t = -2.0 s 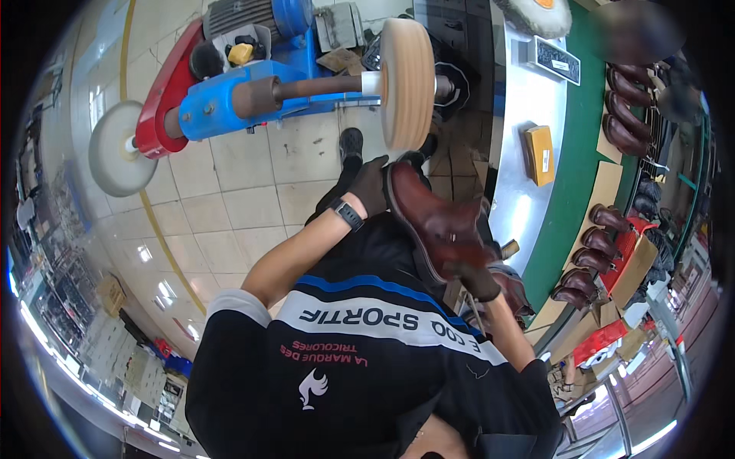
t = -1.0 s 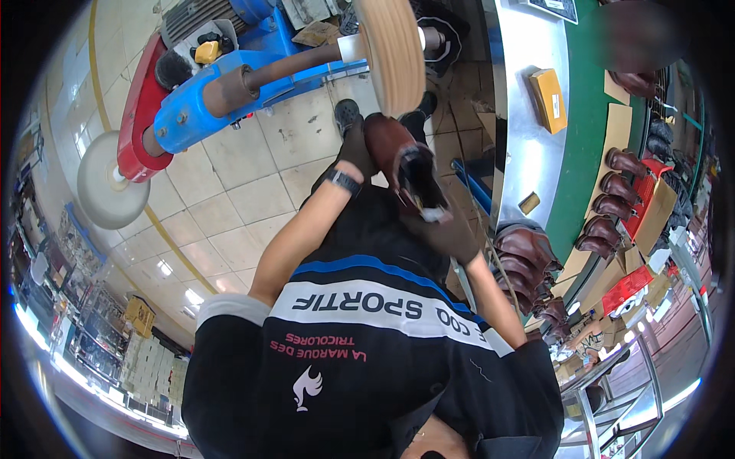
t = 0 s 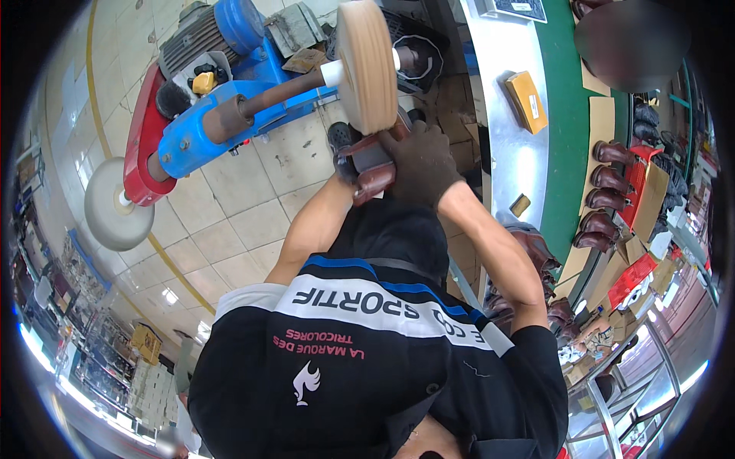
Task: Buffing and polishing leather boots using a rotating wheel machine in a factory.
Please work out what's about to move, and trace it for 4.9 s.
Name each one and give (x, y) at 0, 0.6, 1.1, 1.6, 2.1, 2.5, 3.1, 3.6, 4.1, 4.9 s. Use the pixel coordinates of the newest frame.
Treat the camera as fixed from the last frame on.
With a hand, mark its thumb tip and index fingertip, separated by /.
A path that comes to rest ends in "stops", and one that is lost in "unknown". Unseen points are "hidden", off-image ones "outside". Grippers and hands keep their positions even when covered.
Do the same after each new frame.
brown leather ankle boot: (374, 158) (353, 158) (416, 182) (418, 181) (411, 178) (410, 200) (401, 198) (385, 190) (406, 154) (410, 199)
left hand: (391, 130)/(403, 124) (390, 139)/(403, 131) (387, 150)/(398, 136) (342, 117)/(380, 113) (333, 107)/(378, 112) (366, 134)/(388, 132) (385, 159)/(383, 148) (340, 132)/(367, 128) (381, 132)/(370, 118) (359, 133)/(375, 136)
right hand: (392, 176)/(384, 139) (378, 173)/(374, 145) (430, 236)/(435, 188) (423, 211)/(423, 194) (409, 215)/(403, 202) (408, 247)/(418, 214) (397, 245)/(409, 210) (406, 244)/(407, 188) (405, 180)/(405, 163) (414, 232)/(412, 212)

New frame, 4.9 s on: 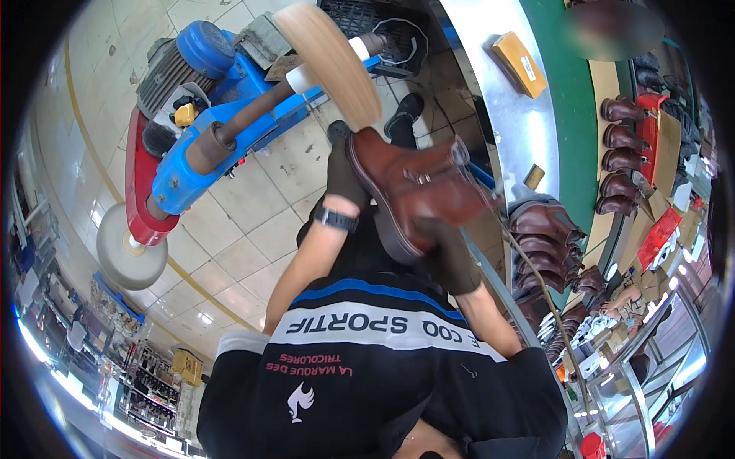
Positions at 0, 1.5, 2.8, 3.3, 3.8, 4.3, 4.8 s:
brown leather ankle boot: (413, 193) (355, 162) (372, 165) (376, 181) (381, 188) (380, 178) (382, 179)
left hand: (351, 132)/(368, 131) (333, 183)/(318, 169) (350, 127)/(352, 117) (331, 127)/(342, 119) (317, 113)/(354, 120) (313, 106)/(360, 102) (302, 111)/(360, 111)
right hand: (421, 228)/(416, 207) (398, 122)/(389, 134) (371, 159)/(374, 152) (360, 178)/(364, 170) (367, 212)/(386, 184) (383, 212)/(394, 161) (394, 220)/(398, 156)

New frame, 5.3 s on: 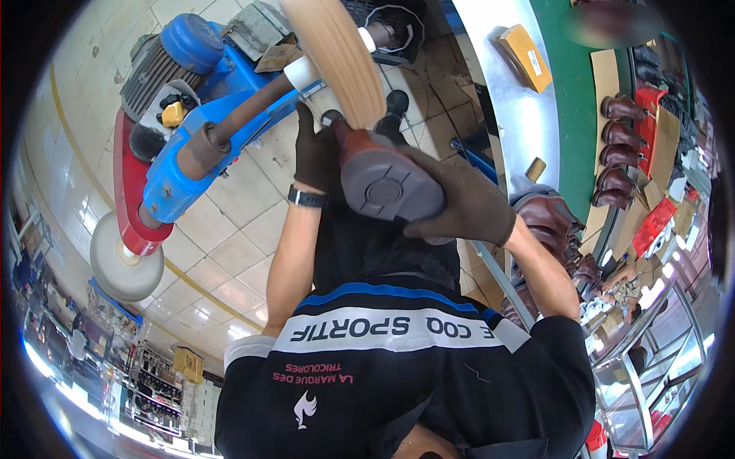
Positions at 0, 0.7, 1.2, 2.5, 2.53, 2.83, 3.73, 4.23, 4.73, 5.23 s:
brown leather ankle boot: (385, 181) (402, 160) (401, 165) (371, 196) (376, 199) (415, 189) (410, 155) (447, 170) (418, 135) (402, 119)
left hand: (302, 111)/(351, 114) (332, 119)/(349, 114) (337, 139)/(353, 129) (285, 123)/(330, 139) (287, 124)/(333, 150) (371, 173)/(376, 162) (371, 161)/(378, 134) (393, 193)/(399, 170) (328, 121)/(370, 128) (340, 115)/(362, 96)
right hand: (423, 230)/(409, 156) (463, 182)/(428, 134) (467, 164)/(421, 124) (453, 182)/(386, 148) (463, 188)/(391, 153) (483, 182)/(442, 149) (426, 107)/(424, 93) (472, 184)/(459, 121) (392, 184)/(424, 145) (383, 174)/(415, 126)

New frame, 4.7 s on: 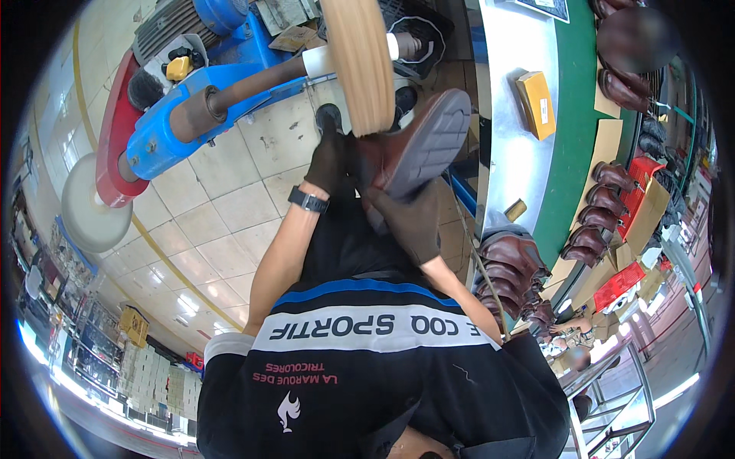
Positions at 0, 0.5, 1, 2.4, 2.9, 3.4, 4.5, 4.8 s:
brown leather ankle boot: (411, 151) (400, 132) (335, 151) (414, 185) (399, 130) (387, 119) (462, 217) (553, 248)
left hand: (326, 115)/(365, 132) (341, 112)/(367, 99) (338, 119)/(370, 111) (379, 121)/(394, 124) (342, 134)/(342, 115) (331, 95)/(350, 85) (403, 215)/(408, 207) (498, 264)/(512, 254)
right hand: (375, 194)/(415, 162) (369, 182)/(412, 143) (365, 187)/(382, 139) (435, 221)/(462, 177) (377, 169)/(405, 157) (366, 166)/(404, 152) (446, 246)/(467, 199) (563, 287)/(572, 226)

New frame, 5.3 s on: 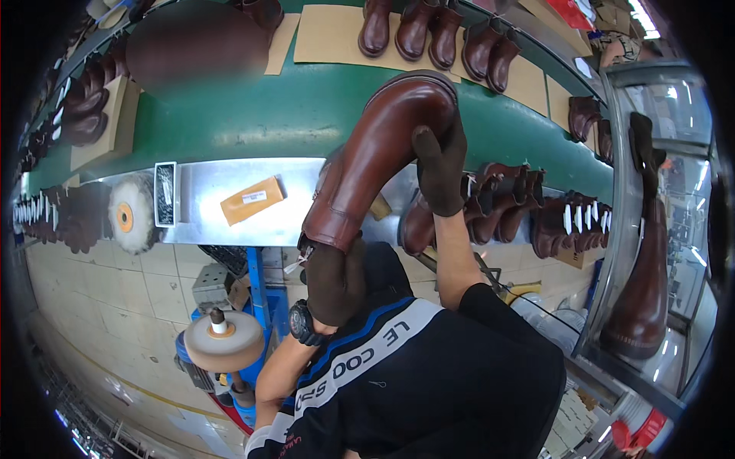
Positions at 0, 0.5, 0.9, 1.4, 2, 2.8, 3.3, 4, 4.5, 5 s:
brown leather ankle boot: (377, 155) (272, 172) (276, 343) (285, 346) (285, 378) (264, 377) (277, 372) (323, 129) (357, 25) (344, 26)
left hand: (351, 245)/(354, 226) (321, 279)/(306, 246) (265, 299)/(266, 276) (278, 302)/(283, 284) (288, 316)/(289, 300) (272, 314)/(269, 305) (302, 309)/(299, 280) (306, 174)/(318, 151) (296, 285)/(298, 276) (298, 328)/(288, 307)
right hand: (422, 125)/(425, 98) (342, 190)/(331, 154) (332, 294)/(312, 298) (321, 331)/(311, 317) (344, 360)/(311, 330) (303, 342)/(278, 329) (348, 285)/(341, 274) (322, 118)/(344, 90) (345, 24)/(369, 11) (358, 104)/(367, 100)

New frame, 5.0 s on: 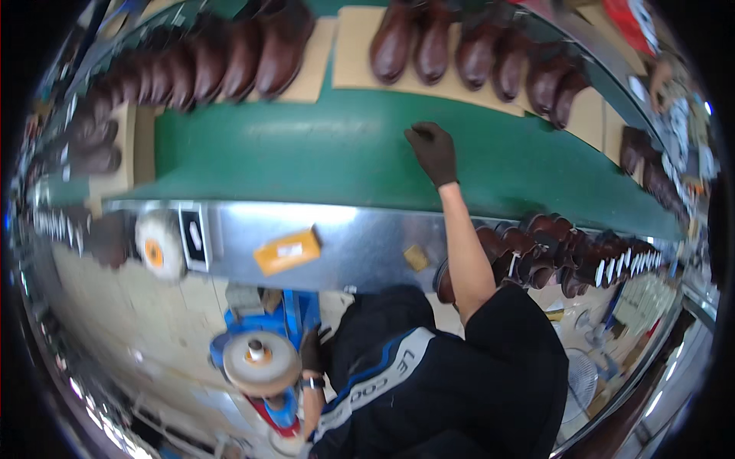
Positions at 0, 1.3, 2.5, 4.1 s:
yellow polishing wax bar: (287, 251) (319, 360) (322, 334) (351, 228)
left hand: (328, 344)/(320, 325) (321, 339)/(320, 324) (340, 324)/(332, 310) (292, 305)/(285, 292)
right hand: (406, 135)/(416, 126) (339, 355)/(310, 328) (343, 342)/(323, 310) (309, 13)/outside

